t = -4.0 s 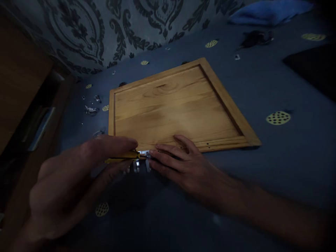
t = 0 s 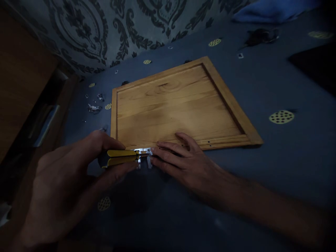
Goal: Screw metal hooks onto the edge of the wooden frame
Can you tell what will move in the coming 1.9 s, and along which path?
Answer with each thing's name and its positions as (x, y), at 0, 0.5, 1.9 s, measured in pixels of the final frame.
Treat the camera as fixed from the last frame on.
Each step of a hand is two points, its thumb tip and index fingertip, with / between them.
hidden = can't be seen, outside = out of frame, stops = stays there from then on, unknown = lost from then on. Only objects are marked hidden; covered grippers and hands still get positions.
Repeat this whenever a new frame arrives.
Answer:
left hand: (128, 162)/(119, 153) (128, 160)/(128, 154) (115, 168)/(125, 148)

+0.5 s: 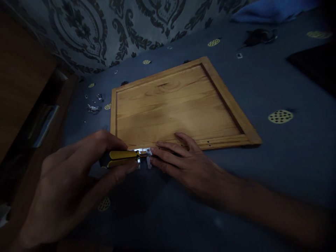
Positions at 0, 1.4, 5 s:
left hand: (127, 161)/(127, 154) (114, 168)/(125, 148) (121, 161)/(129, 145)

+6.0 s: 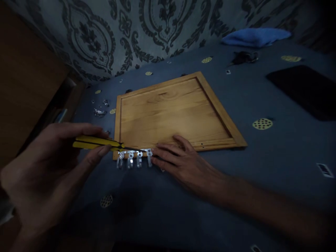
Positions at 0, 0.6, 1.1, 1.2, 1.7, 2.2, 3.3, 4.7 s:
yellow and black screwdriver: (128, 150) (122, 147) (126, 149) (128, 150) (133, 151) (134, 152) (127, 147) (109, 141)

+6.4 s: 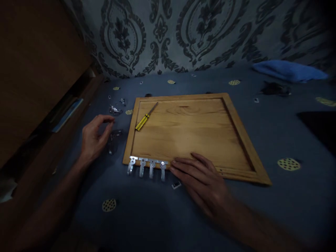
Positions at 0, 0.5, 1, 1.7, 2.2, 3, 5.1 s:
left hand: (112, 124)/(115, 122) (97, 117)/(95, 114) (110, 122)/(108, 116) (112, 115)/(111, 109) (114, 114)/(113, 108) (114, 117)/(114, 110) unknown

